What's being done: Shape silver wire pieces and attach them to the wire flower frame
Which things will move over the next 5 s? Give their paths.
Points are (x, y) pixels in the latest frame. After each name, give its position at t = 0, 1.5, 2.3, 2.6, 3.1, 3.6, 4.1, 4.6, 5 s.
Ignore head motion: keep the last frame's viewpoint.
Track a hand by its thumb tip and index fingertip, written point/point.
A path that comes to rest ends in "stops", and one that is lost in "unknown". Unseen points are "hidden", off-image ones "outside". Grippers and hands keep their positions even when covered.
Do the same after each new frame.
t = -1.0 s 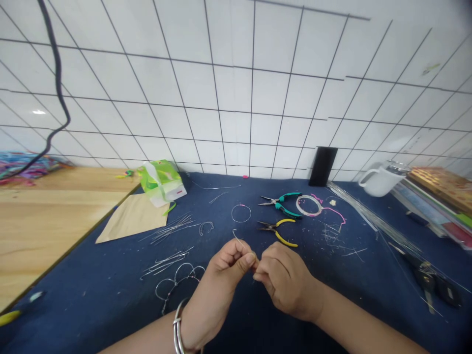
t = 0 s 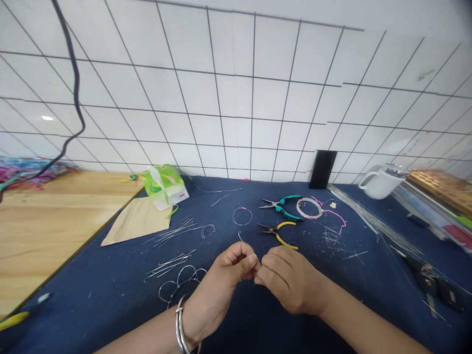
short silver wire piece: (242, 241) (261, 253) (256, 250) (257, 252) (259, 258) (255, 245) (259, 245) (256, 244) (254, 242)
left hand: (259, 257)/(254, 264) (251, 261)/(261, 265) (253, 250)/(253, 263) (253, 248)/(259, 260) (251, 256)/(258, 259) (249, 251)/(250, 252) (251, 252)/(251, 253) (247, 249)/(246, 251) (244, 246)/(244, 247)
right hand: (262, 281)/(260, 279) (270, 248)/(266, 253) (269, 253)/(263, 248) (269, 256)/(261, 252) (266, 255)/(266, 267) (270, 253)/(262, 242) (277, 246)/(267, 240) (273, 244)/(266, 236) (268, 242)/(265, 239)

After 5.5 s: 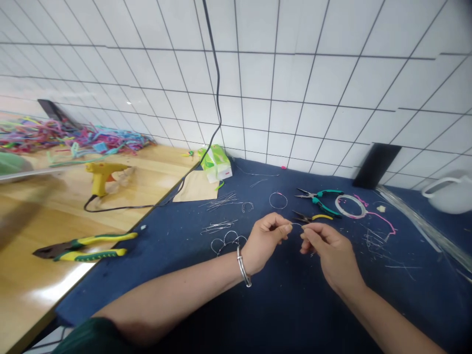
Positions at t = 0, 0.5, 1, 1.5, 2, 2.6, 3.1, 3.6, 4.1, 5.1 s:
short silver wire piece: (296, 223) (287, 243) (262, 223) (214, 221) hidden hidden hidden hidden hidden hidden
left hand: (291, 227)/(291, 229) (282, 247)/(284, 252) (248, 226)/(249, 231) (204, 221)/(204, 225) (212, 220)/(213, 217) (225, 197)/(226, 197) (228, 191)/(228, 194) (225, 196)/(223, 197) (223, 189)/(223, 192) (288, 221)/(288, 227)
right hand: (308, 230)/(303, 229) (299, 245)/(291, 244) (298, 244)/(291, 233) (282, 256)/(274, 256) (281, 256)/(273, 255) (283, 256)/(275, 256) (284, 255)/(275, 255) (283, 255)/(274, 254) (282, 254)/(274, 254) (326, 232)/(317, 223)

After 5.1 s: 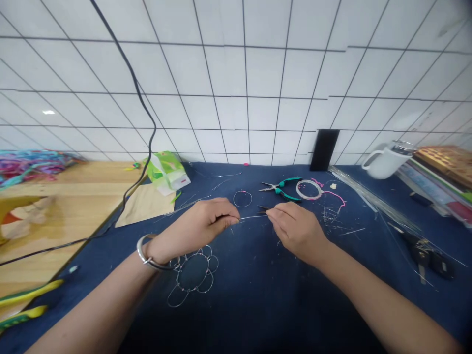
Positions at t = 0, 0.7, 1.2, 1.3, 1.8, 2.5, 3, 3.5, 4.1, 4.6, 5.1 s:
short silver wire piece: (252, 217) (263, 217) (273, 226) (275, 229) (276, 225) (274, 235) (260, 214) (259, 216) (278, 254) (277, 257) hidden
left hand: (237, 218)/(240, 224) (250, 223)/(256, 227) (274, 233)/(270, 241) (278, 240)/(275, 248) (275, 237)/(273, 245) (278, 239)/(275, 246) (267, 224)/(266, 230) (257, 215)/(256, 218) (267, 249)/(276, 248) (271, 246)/(274, 245) (272, 250)/(276, 245)
right hand: (275, 220)/(267, 213) (277, 218)/(270, 211) (283, 216)/(281, 218) (283, 218)/(280, 221) (282, 212)/(276, 216) (283, 219)/(279, 223) (277, 213)/(273, 210) (262, 230)/(259, 236) (263, 228)/(262, 236) (269, 221)/(265, 226) (266, 225)/(269, 230)

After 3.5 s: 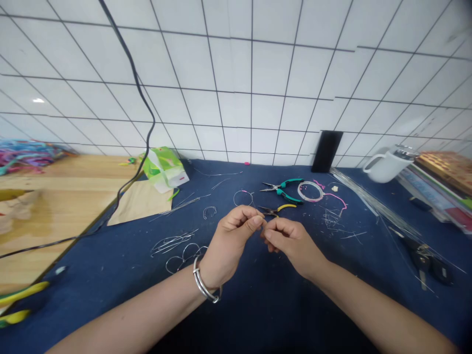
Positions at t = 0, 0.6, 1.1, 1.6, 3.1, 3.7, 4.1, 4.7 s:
short silver wire piece: (263, 218) (282, 259) (279, 262) hidden (172, 223) stops
short silver wire piece: hidden hidden hidden hidden hidden hidden (183, 191) (255, 226)
left hand: (262, 218)/(261, 221) (273, 255)/(282, 253) (277, 252)/(281, 250) (277, 255)/(281, 249) (173, 208)/(173, 210) (177, 203)/(174, 206) (172, 198)/(177, 197) (242, 225)/(251, 221)
right hand: (267, 233)/(264, 240) (268, 231)/(267, 239) (274, 224)/(270, 230) (271, 229)/(274, 233) (246, 248)/(241, 253) (246, 249)/(241, 253) (247, 248)/(241, 252) (266, 225)/(263, 232)

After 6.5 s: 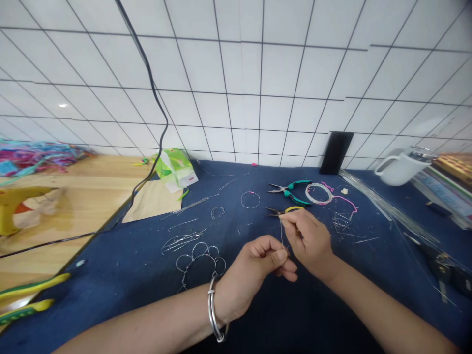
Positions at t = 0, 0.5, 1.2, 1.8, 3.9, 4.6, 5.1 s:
short silver wire piece: (282, 236) (260, 216) (268, 241) (279, 271) (183, 222) stops
left hand: (285, 248)/(285, 255) (267, 227)/(268, 229) (266, 243)/(278, 242) (268, 255)/(280, 251) (179, 199)/(179, 202) (177, 199)/(178, 202) (198, 199)/(201, 200)
right hand: (289, 222)/(282, 218) (268, 234)/(266, 244) (270, 240)/(272, 251) (272, 241)/(271, 243) (254, 252)/(247, 256) (252, 255)/(247, 258) (270, 235)/(264, 233)

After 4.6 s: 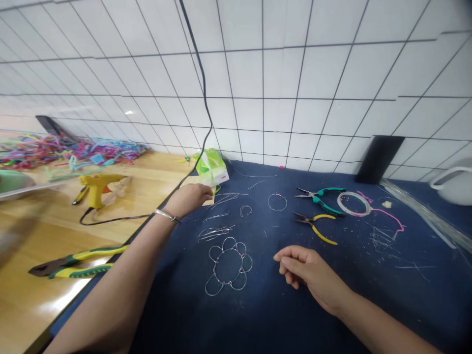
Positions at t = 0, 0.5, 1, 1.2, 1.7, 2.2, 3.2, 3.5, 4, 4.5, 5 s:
short silver wire piece: hidden hidden hidden hidden hidden (232, 190) (283, 234) (289, 236) (330, 253) (291, 216) (308, 242)
left hand: (214, 195)/(214, 198) (232, 198)/(234, 199) (220, 193)/(221, 193) (219, 194)/(221, 193) (217, 195)/(223, 194) (223, 194)/(224, 195) (269, 231)/(270, 237) (275, 238)/(277, 240) (344, 283)/(337, 291) (303, 231)/(302, 235) (303, 242)/(312, 245)
right hand: (283, 260)/(277, 262) (301, 242)/(295, 240) (294, 249)/(287, 248) (294, 250)/(286, 249) (293, 251)/(286, 250) (293, 251)/(285, 251) (301, 241)/(295, 235) (308, 239)/(302, 242) (335, 239)/(330, 245) (309, 242)/(304, 252) (309, 246)/(308, 255)

